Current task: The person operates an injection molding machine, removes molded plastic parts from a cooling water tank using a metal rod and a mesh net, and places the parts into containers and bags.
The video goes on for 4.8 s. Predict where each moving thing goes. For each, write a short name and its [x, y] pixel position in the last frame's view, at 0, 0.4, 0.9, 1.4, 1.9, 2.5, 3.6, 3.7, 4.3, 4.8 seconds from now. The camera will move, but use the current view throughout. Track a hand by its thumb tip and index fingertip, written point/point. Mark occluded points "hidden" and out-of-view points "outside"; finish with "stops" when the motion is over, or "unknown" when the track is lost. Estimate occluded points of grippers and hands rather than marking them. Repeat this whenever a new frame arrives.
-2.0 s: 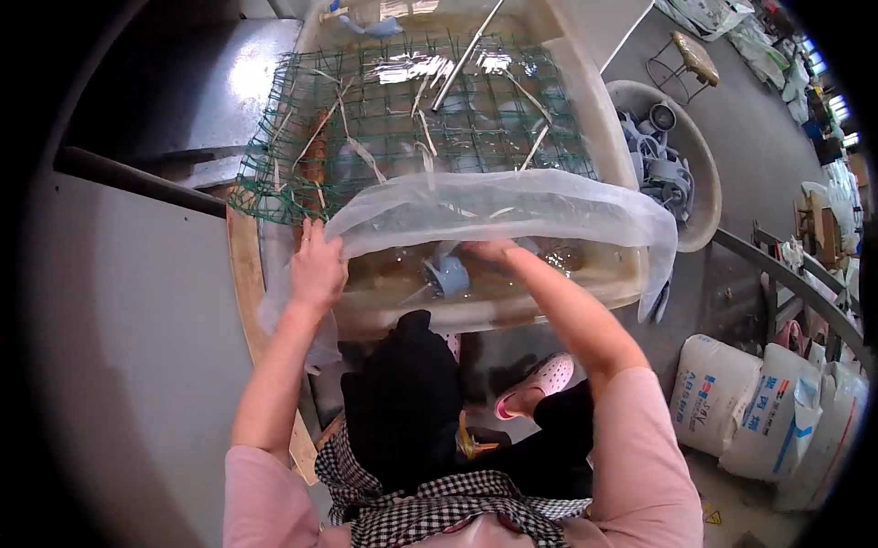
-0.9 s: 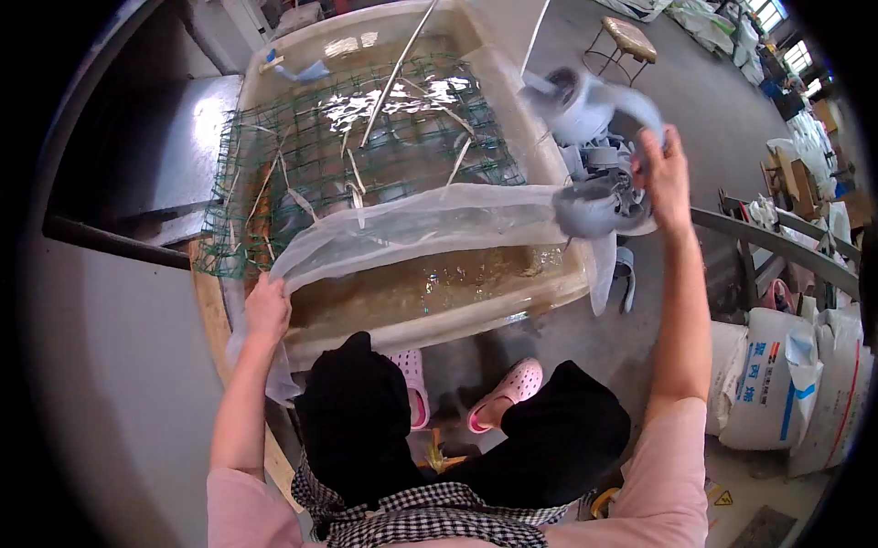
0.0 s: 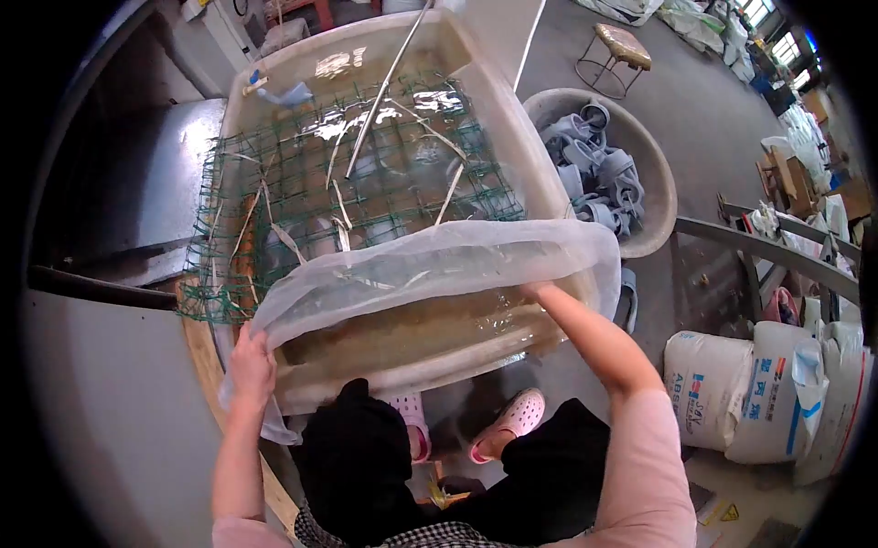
white mesh net: [439, 263] [432, 265] [428, 258] [415, 274] [425, 262] [401, 264] [399, 266] [413, 263] [428, 255] [414, 284]
grey molded plastic part: hidden hidden [494, 303] [492, 310] [583, 230] hidden hidden hidden hidden hidden
grey molded plastic part: hidden hidden hidden hidden hidden [312, 330] [419, 334] [449, 332] [576, 302] hidden
left hand: [265, 348]/[265, 340] [263, 346]/[264, 339] [266, 352]/[267, 343] [278, 360]/[275, 358] [271, 350]/[267, 344] [263, 351]/[257, 345] [270, 352]/[266, 351] [268, 350]/[267, 353] [272, 352]/[271, 348] [287, 394]/[280, 393]
right hand: [501, 263]/[510, 253] [493, 264]/[498, 256] [521, 281]/[516, 260] [520, 300]/[516, 292] [636, 249]/[638, 239] [351, 359]/[340, 346] [428, 338]/[401, 307] [459, 332]/[430, 301] [648, 277]/[642, 260] [535, 249]/[530, 186]

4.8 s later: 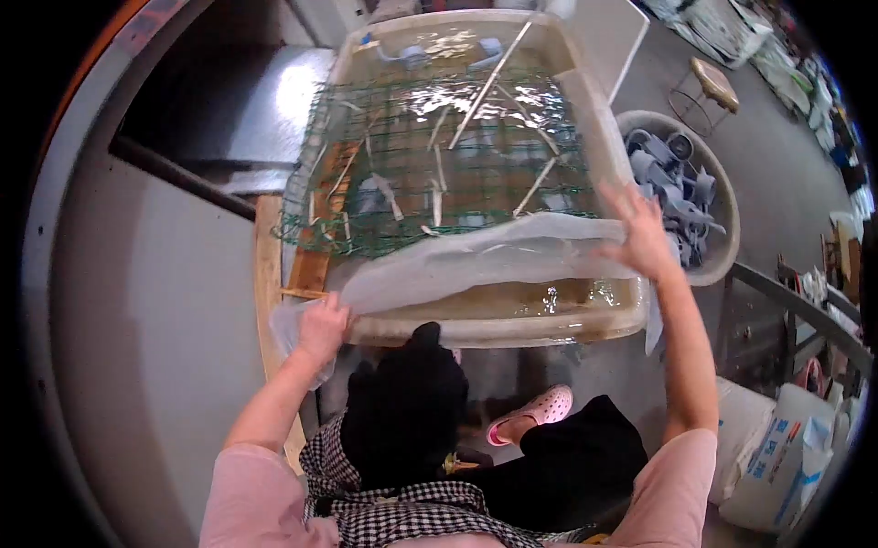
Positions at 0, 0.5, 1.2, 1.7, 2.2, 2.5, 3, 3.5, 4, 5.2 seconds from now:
white mesh net: [487, 258] [476, 330] [526, 329] [492, 328] [466, 328] [488, 331] stops
green wire grid: [439, 162] [439, 162] [439, 162] [439, 162] [439, 162] [437, 172] [441, 175] [442, 175] [444, 195] [474, 197]
left hand: [349, 319]/[343, 315] [384, 376]/[383, 369] [409, 359]/[409, 329] [320, 298]/[313, 281] [320, 302]/[312, 284] [328, 300]/[320, 292] [336, 305]/[323, 296] [309, 238]/[306, 246] [299, 273]/[295, 277] [344, 251]/[328, 219]
right hand: [608, 241]/[614, 184] [622, 352]/[612, 331] [684, 284]/[697, 281] [656, 294]/[660, 271] [636, 266]/[635, 268] [550, 273]/[550, 257] [489, 266]/[478, 238] [497, 274]/[476, 244] [497, 300]/[493, 281] [685, 331]/[698, 325]

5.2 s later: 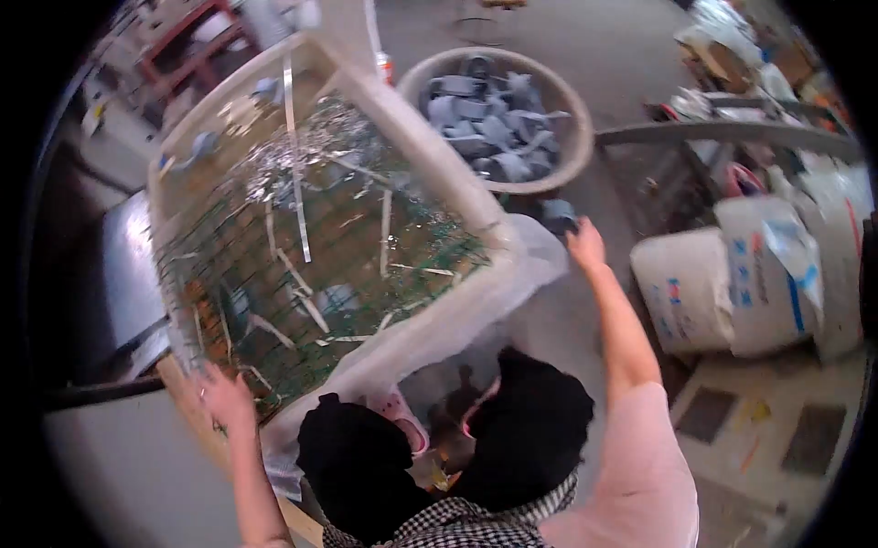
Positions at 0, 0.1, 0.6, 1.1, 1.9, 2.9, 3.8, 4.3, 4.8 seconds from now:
grey molded plastic part: [558, 216] [554, 214] [568, 217] [751, 77] hidden hidden hidden outside hidden
left hand: [232, 377]/[203, 362] [246, 349]/[219, 330] [296, 261]/[284, 230] [693, 138]/[647, 178] unknown
right hand: [570, 232]/[580, 217] [550, 231]/[566, 214] [572, 212]/[579, 208] [782, 114]/[764, 92] unknown

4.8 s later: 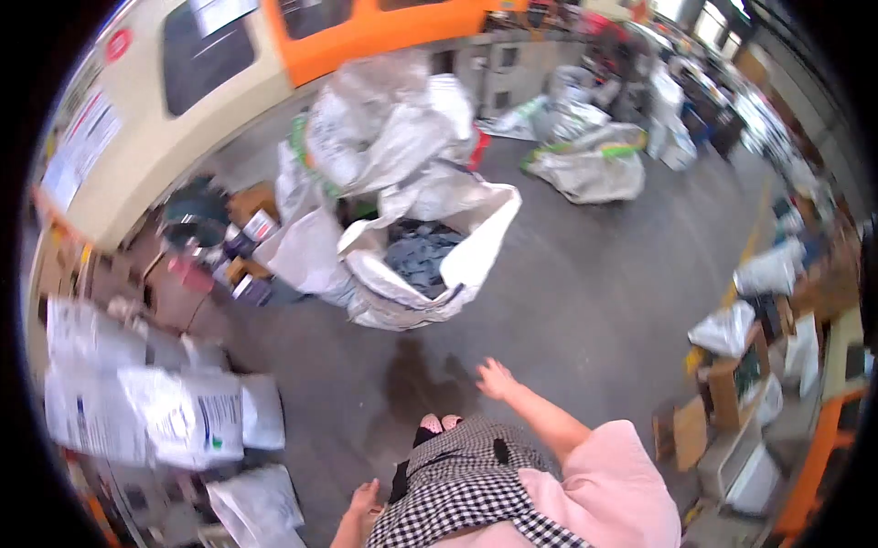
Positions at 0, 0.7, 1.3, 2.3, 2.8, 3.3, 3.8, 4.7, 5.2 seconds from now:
large clear plastic bag: [377, 110] [377, 110] [377, 110] [376, 77] [370, 71] outside [590, 230] [592, 427] [580, 532]
left hand: [376, 480]/[376, 488] [502, 352]/[487, 358] [499, 287]/[477, 295] [351, 80]/[340, 102] [314, 53]/[310, 61] outside [797, 325]/[789, 342] [743, 419]/[737, 425] outside
right hand: [478, 384]/[477, 368] [590, 404]/[591, 407] [580, 275]/[584, 267] [395, 77]/[383, 71] [435, 90]/[429, 89] [404, 20]/[398, 36] [396, 66]/[375, 75] [399, 504]/[409, 511] [551, 516]/[539, 503]

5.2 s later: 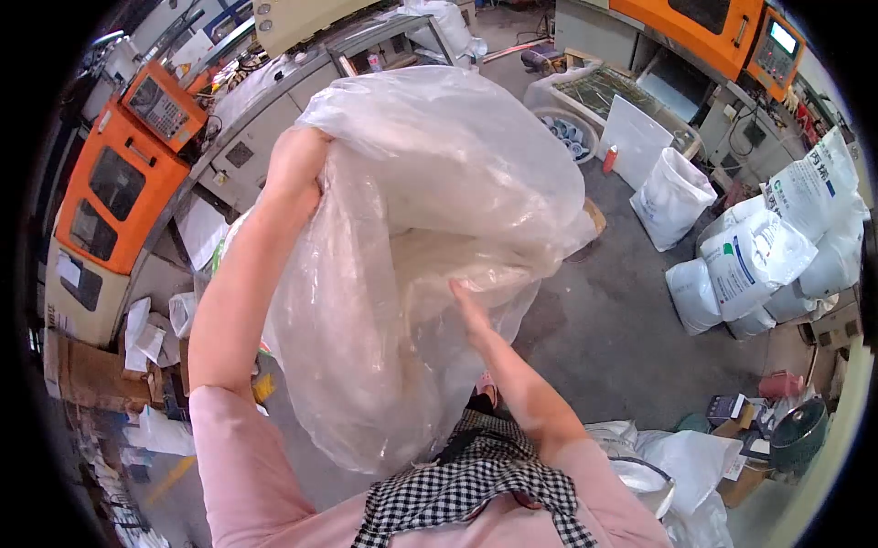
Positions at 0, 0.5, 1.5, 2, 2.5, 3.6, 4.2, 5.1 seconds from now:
large clear plastic bag: [418, 260] [386, 204] [434, 189] [428, 181] [454, 164] [472, 158] stops
grey molded plastic part: hidden hidden hidden hidden [664, 147] [664, 147] [663, 139] [632, 121]
left hand: [337, 120]/[344, 122] [226, 130]/[229, 136] [350, 132]/[340, 134] [464, 167]/[450, 164] [506, 150]/[501, 137] [607, 96]/[606, 98] [609, 123]/[607, 124] [604, 137]/[602, 140]
right hand: [451, 281]/[455, 290] [471, 224]/[475, 216] [514, 187]/[512, 189] [484, 170]/[495, 174] [612, 161]/[614, 163] [673, 135]/[675, 137] [658, 141]/[669, 146] [680, 140]/[684, 135]

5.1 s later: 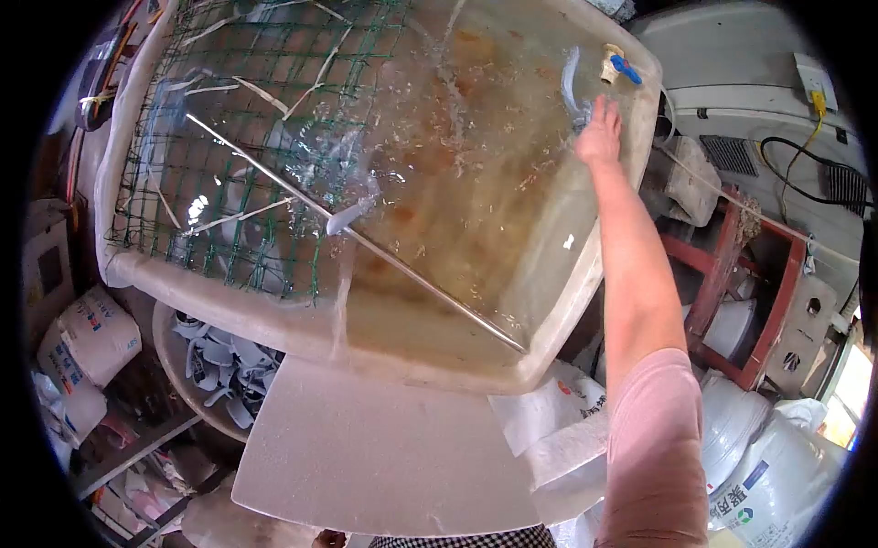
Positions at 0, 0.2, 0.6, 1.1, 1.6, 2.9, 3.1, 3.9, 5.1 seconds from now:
grey molded plastic part: [584, 116] [582, 124] [516, 142] [376, 144] hidden hidden hidden hidden hidden
long metal rod: [357, 236] [357, 236] [357, 236] [357, 236] [312, 200] [470, 229] [473, 223] [434, 359] [355, 311]
left hand: [339, 534]/[340, 532] [346, 529]/[348, 530] [347, 526]/[350, 525] [347, 529]/[350, 527] [339, 547]/[339, 545] outside outside outside outside
right hand: [589, 130]/[606, 101] [590, 145]/[597, 122] [507, 160]/[509, 153] [375, 154]/[369, 138] [439, 329]/[445, 299] [563, 316]/[561, 293] [588, 309]/[583, 286] [585, 390]/[584, 370] [467, 360]/[470, 340]

